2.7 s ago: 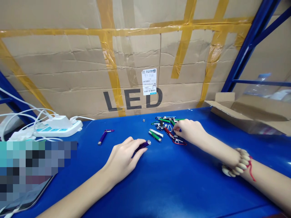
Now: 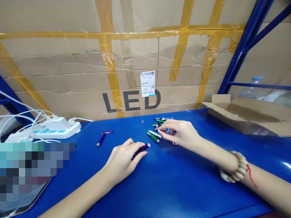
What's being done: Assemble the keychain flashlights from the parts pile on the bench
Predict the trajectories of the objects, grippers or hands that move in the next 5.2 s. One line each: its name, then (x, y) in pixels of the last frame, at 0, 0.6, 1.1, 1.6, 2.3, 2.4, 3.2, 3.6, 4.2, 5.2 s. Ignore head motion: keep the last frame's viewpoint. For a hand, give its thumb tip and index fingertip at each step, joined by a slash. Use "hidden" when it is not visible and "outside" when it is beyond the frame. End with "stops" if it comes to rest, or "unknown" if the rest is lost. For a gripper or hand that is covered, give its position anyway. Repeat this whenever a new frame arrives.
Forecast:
small silver button battery: (157, 129) (149, 144) hidden hidden hidden hidden hidden hidden hidden hidden
silver threaded flashlight cap: hidden hidden hidden hidden hidden hidden (167, 143) (162, 137) (156, 139) (151, 142)
right hand: (162, 131)/(160, 132) (158, 144)/(151, 143) (156, 149)/(151, 149) (166, 122)/(160, 121) (169, 138)/(169, 138) (169, 138)/(168, 139) (168, 146)/(167, 141) (163, 140)/(162, 135) (158, 140)/(155, 138) (152, 141)/(153, 144)

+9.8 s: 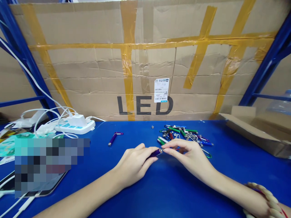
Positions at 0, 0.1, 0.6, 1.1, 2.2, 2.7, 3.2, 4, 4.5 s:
purple flashlight barrel: (155, 153) (155, 153) (154, 153) (153, 154) (153, 155) (155, 155) (155, 155) (157, 156) (158, 161)
silver threaded flashlight cap: (162, 150) (162, 150) (163, 150) (162, 151) (162, 151) (163, 152) (163, 154) (164, 154) (165, 161)
left hand: (156, 156)/(159, 150) (155, 156)/(159, 150) (156, 156)/(158, 150) (155, 157)/(157, 152) (155, 158)/(157, 155) (156, 158)/(157, 154) (156, 158)/(158, 154) (156, 158)/(159, 156) (156, 162)/(161, 160)
right hand: (165, 148)/(162, 149) (165, 149)/(162, 150) (164, 148)/(163, 151) (164, 148)/(163, 152) (164, 148)/(164, 150) (165, 148)/(165, 151) (164, 152)/(164, 154) (163, 153)/(165, 155) (164, 162)/(166, 163)

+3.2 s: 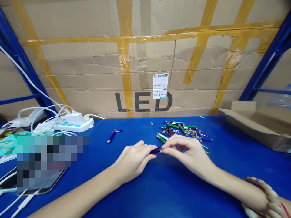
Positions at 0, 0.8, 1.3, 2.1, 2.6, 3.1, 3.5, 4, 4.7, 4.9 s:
purple flashlight barrel: (154, 151) (156, 152) (157, 157) (156, 151) (152, 156) (154, 155) (156, 157) (157, 161) stops
silver threaded flashlight cap: (161, 150) (163, 151) (164, 157) (162, 150) (159, 155) (159, 155) (161, 157) (163, 161) (160, 159) (160, 157)
left hand: (155, 154)/(157, 151) (154, 154)/(158, 152) (154, 158)/(159, 157) (153, 153)/(160, 150) (156, 156)/(160, 155) (157, 156)/(161, 157) (159, 158)/(162, 160) (159, 161)/(161, 163) (157, 160)/(160, 164) (158, 161)/(162, 162)
right hand: (162, 148)/(162, 150) (162, 149)/(164, 151) (162, 158)/(165, 159) (158, 152)/(167, 159) (155, 157)/(163, 158) (161, 158)/(160, 157) (161, 159)/(162, 158) (158, 163)/(164, 160) (156, 162)/(163, 166) (156, 162)/(165, 166)

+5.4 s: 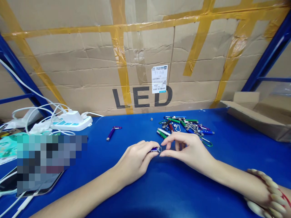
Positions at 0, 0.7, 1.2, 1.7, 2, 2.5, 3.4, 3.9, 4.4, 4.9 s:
purple flashlight barrel: (154, 150) (156, 159) (157, 158) (154, 151) (154, 153) (157, 161) (156, 159) (150, 148) stops
silver threaded flashlight cap: (160, 150) (163, 159) (162, 158) (160, 151) (162, 155) (165, 163) (161, 159) hidden hidden hidden
left hand: (155, 151)/(161, 151) (159, 160)/(158, 164) (159, 159)/(158, 165) (156, 152)/(161, 151) (157, 155)/(162, 155) (160, 162)/(165, 165) (159, 159)/(163, 160) (155, 150)/(156, 146) stops
right hand: (159, 154)/(161, 148) (163, 159)/(164, 160) (157, 158)/(163, 163) (160, 154)/(161, 147) (170, 150)/(166, 155) (171, 156)/(167, 163) (159, 159)/(164, 160) (177, 124)/(180, 127) (183, 127)/(181, 126) (178, 132)/(176, 132)

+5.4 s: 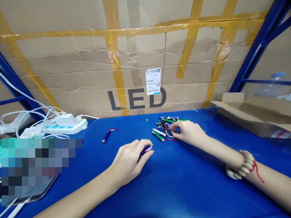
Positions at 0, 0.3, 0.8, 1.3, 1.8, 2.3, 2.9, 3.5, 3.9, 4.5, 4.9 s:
purple flashlight barrel: (145, 150) (146, 150) (146, 151) (146, 151) (147, 152) (148, 151) (150, 153) (152, 161) (149, 151) (151, 160) (151, 159)
small silver end cap: hidden hidden (166, 124) (168, 123) (168, 124) (156, 147) (156, 151) (157, 160) (154, 151) (156, 160) hidden
left hand: (151, 150)/(152, 147) (151, 151)/(152, 148) (151, 151)/(152, 147) (151, 151)/(152, 147) (152, 152)/(153, 148) (153, 152)/(153, 151) (154, 153)/(157, 152) (154, 160)/(152, 167) (151, 153)/(156, 153) (153, 159)/(154, 163) (153, 157)/(154, 163)
right hand: (175, 132)/(170, 130) (175, 131)/(170, 129) (173, 127)/(168, 127) (172, 123)/(169, 123) (171, 124)/(170, 125) (160, 147)/(159, 147) (160, 154)/(160, 156) (153, 160)/(158, 162) (152, 154)/(157, 156) (156, 157)/(158, 160) (152, 161)/(157, 164)

